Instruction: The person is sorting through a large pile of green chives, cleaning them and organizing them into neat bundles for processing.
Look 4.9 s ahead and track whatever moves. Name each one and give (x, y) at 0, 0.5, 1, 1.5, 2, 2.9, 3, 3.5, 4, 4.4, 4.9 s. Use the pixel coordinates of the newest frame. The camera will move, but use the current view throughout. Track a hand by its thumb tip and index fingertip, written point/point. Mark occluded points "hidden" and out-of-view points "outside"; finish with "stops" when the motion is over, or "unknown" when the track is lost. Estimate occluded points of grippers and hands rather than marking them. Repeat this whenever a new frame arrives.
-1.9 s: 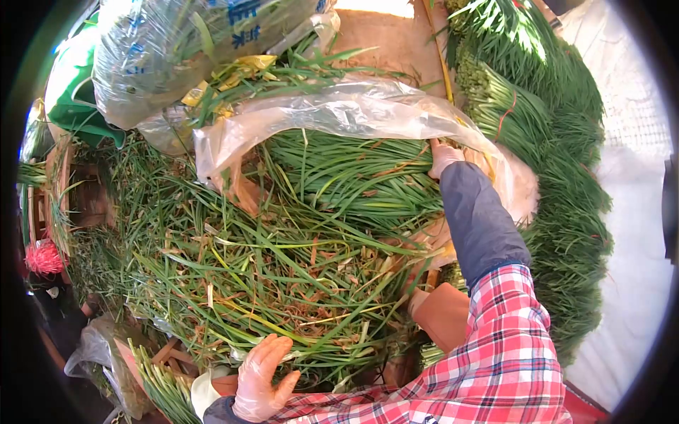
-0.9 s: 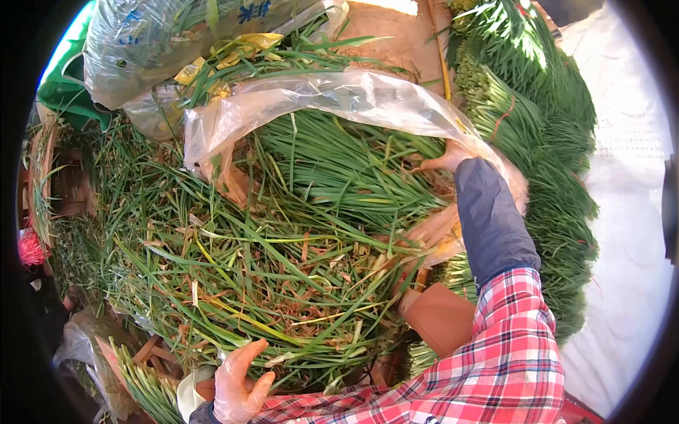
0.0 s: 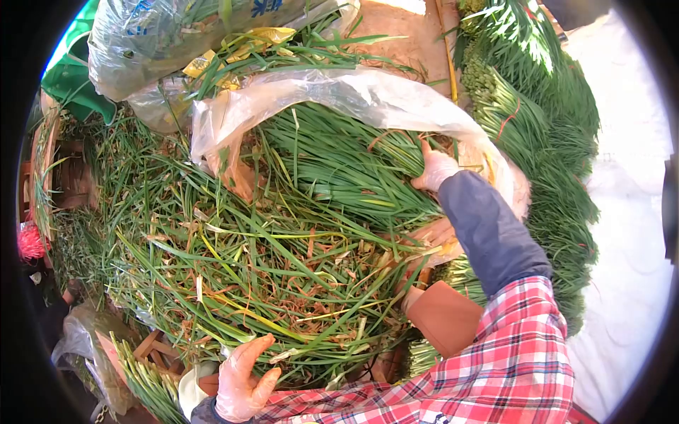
bunch of green chives: (355, 148) (378, 141) (337, 183) (330, 226) (280, 292) (167, 335) (124, 335) (160, 379) (160, 403) hidden outside
left hand: (278, 375)/(267, 342) (278, 380)/(265, 345) (386, 218)/(390, 208) (340, 268)/(361, 259) (315, 396)/(340, 362) outside outside outside outside unknown
right hand: (416, 184)/(425, 140) (458, 163)/(443, 126) (399, 280)/(410, 216) (422, 218)/(417, 207) (375, 277)/(386, 195) (407, 297)/(416, 216) outside/(285, 366) outside unknown

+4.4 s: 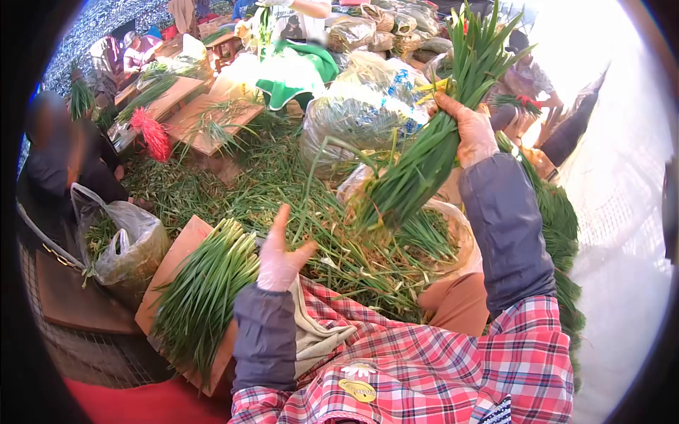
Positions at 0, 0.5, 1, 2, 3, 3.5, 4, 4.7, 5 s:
bunch of green chives: (430, 154) (348, 310) (347, 272) (300, 295) (296, 303) (302, 300) (303, 303) (311, 310) (310, 309)
left hand: (316, 245)/(291, 209) (334, 277)/(377, 279) (357, 297)/(364, 297) (287, 356)/(287, 326) (259, 357)/(254, 336) (260, 356)/(252, 330) (266, 351)/(257, 325) (266, 352)/(260, 327) (266, 354)/(254, 328)
right hand: (438, 94)/(442, 91) (349, 326)/(337, 304) (381, 288)/(366, 293) (392, 243)/(393, 234) (354, 276)/(354, 252) (398, 244)/(397, 238) (333, 282)/(329, 271) (345, 268)/(339, 265) (381, 239)/(379, 237)

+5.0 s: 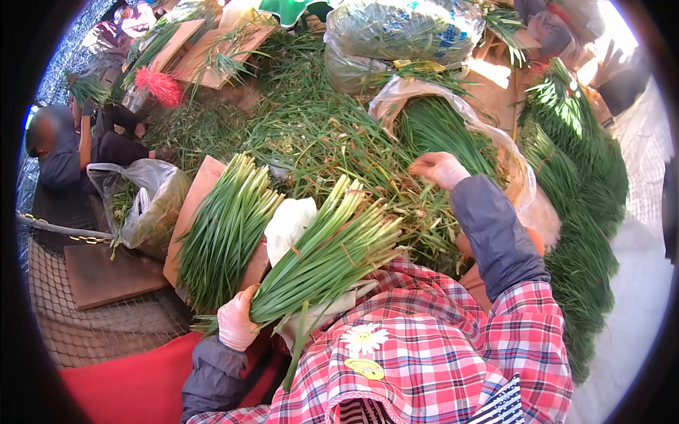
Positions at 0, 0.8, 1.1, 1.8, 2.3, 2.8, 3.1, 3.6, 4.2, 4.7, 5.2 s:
bunch of green chives: (321, 260) (321, 260) (320, 259) (303, 237) (299, 232) (295, 232) (301, 233) (300, 233) (303, 230) (312, 227) (310, 237)
left hand: (271, 313)/(256, 286) (276, 312)/(257, 284) (276, 315)/(257, 286) (286, 324)/(290, 297) (291, 316)/(291, 295) (287, 313)/(286, 284) (285, 312)/(283, 278) (284, 313)/(289, 285) (280, 309)/(291, 298) (290, 316)/(301, 295) (280, 322)/(288, 298)
right hand: (413, 171)/(412, 167) (386, 204)/(380, 198) (382, 190)/(382, 189) (380, 193)/(381, 169) (419, 156)/(409, 154) (346, 221)/(337, 200) (353, 225)/(348, 207) (350, 214)/(345, 206) (434, 216)/(436, 205) (345, 216)/(336, 215) (438, 204)/(444, 199)

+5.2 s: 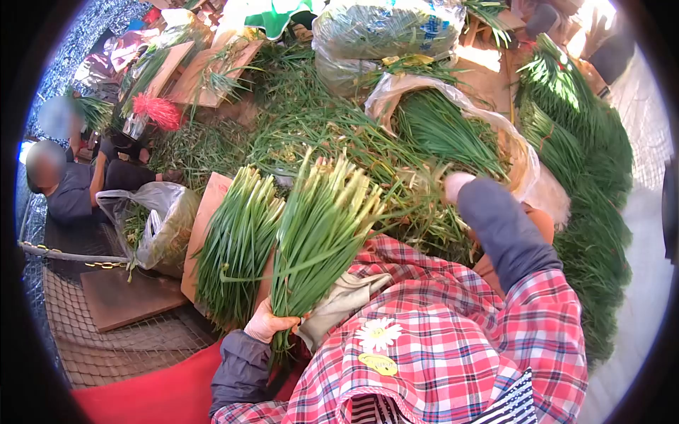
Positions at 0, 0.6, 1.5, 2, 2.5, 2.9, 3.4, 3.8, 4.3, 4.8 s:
bunch of green chives: (318, 238) (315, 243) (318, 245) (318, 248) (310, 269) (317, 255) (328, 262) (335, 257) (342, 259) (319, 250)
left hand: (296, 323)/(302, 299) (303, 326)/(310, 303) (305, 326)/(305, 298) (298, 332)/(300, 307) (294, 330)/(293, 301) (294, 327)/(291, 301) (292, 328)/(284, 296) (297, 324)/(288, 295) (299, 318)/(291, 294) (258, 284)/(262, 256)
right hand: (442, 193)/(447, 188) (366, 209)/(366, 204) (357, 189)/(353, 167) (447, 128)/(450, 130) (320, 244)/(302, 236) (406, 147)/(402, 148) (358, 235)/(354, 215) (363, 216)/(358, 225) (420, 184)/(412, 161) (390, 187)/(380, 182)

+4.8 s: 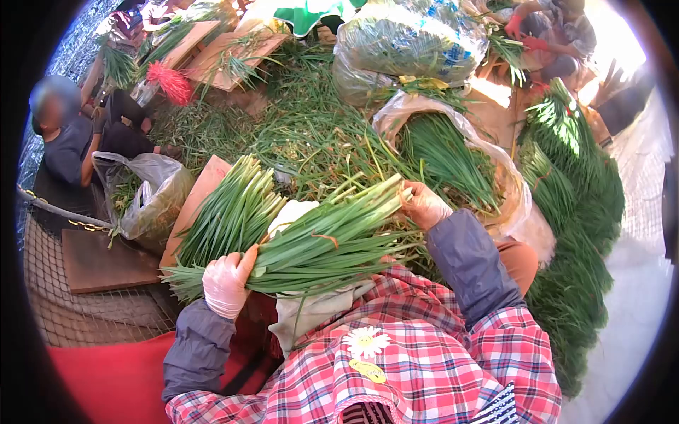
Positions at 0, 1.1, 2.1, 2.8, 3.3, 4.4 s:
bunch of green chives: (313, 249) (317, 264) (310, 265) (291, 275) (296, 275) (273, 288)
left hand: (245, 273)/(256, 246) (259, 303)/(254, 268) (257, 304)/(252, 268) (242, 312)/(231, 286) (241, 312)/(238, 282) (240, 310)/(228, 267)
right hand: (393, 199)/(382, 193) (381, 205)/(383, 204) (387, 208)/(377, 187) (475, 208)/(479, 203) (355, 261)/(360, 237) (325, 298)/(327, 287)

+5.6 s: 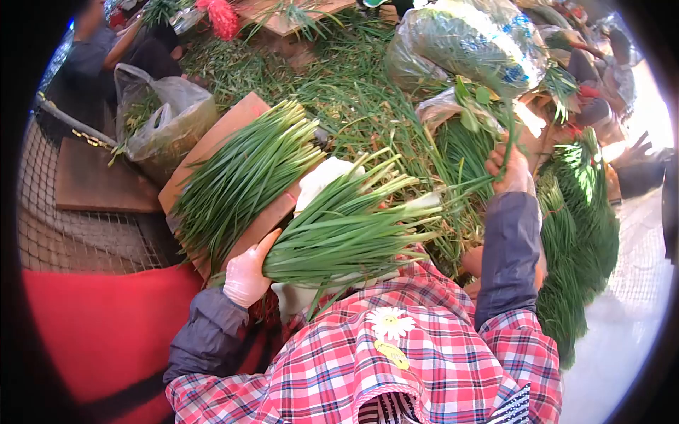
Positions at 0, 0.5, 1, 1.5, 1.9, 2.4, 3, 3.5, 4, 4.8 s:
bunch of green chives: (339, 233) (334, 226) (339, 227) (336, 226) (343, 229) (348, 208) (349, 213) (343, 218) (342, 227) (348, 235)
left hand: (276, 267)/(277, 229) (281, 280)/(276, 247) (279, 282)/(278, 250) (279, 279)/(281, 254) (285, 284)/(292, 264) (306, 284)/(310, 264) (304, 283)/(304, 264) (297, 287)/(297, 269) (292, 277)/(291, 246) (276, 274)/(290, 237)
right hand: (510, 134)/(503, 138) (455, 181)/(452, 178) (425, 185)/(422, 150) (427, 187)/(420, 177) (406, 216)/(401, 208) (405, 240)/(415, 213) (417, 223)/(420, 211) (476, 197)/(474, 197) (408, 225)/(405, 220) (429, 189)/(417, 181)

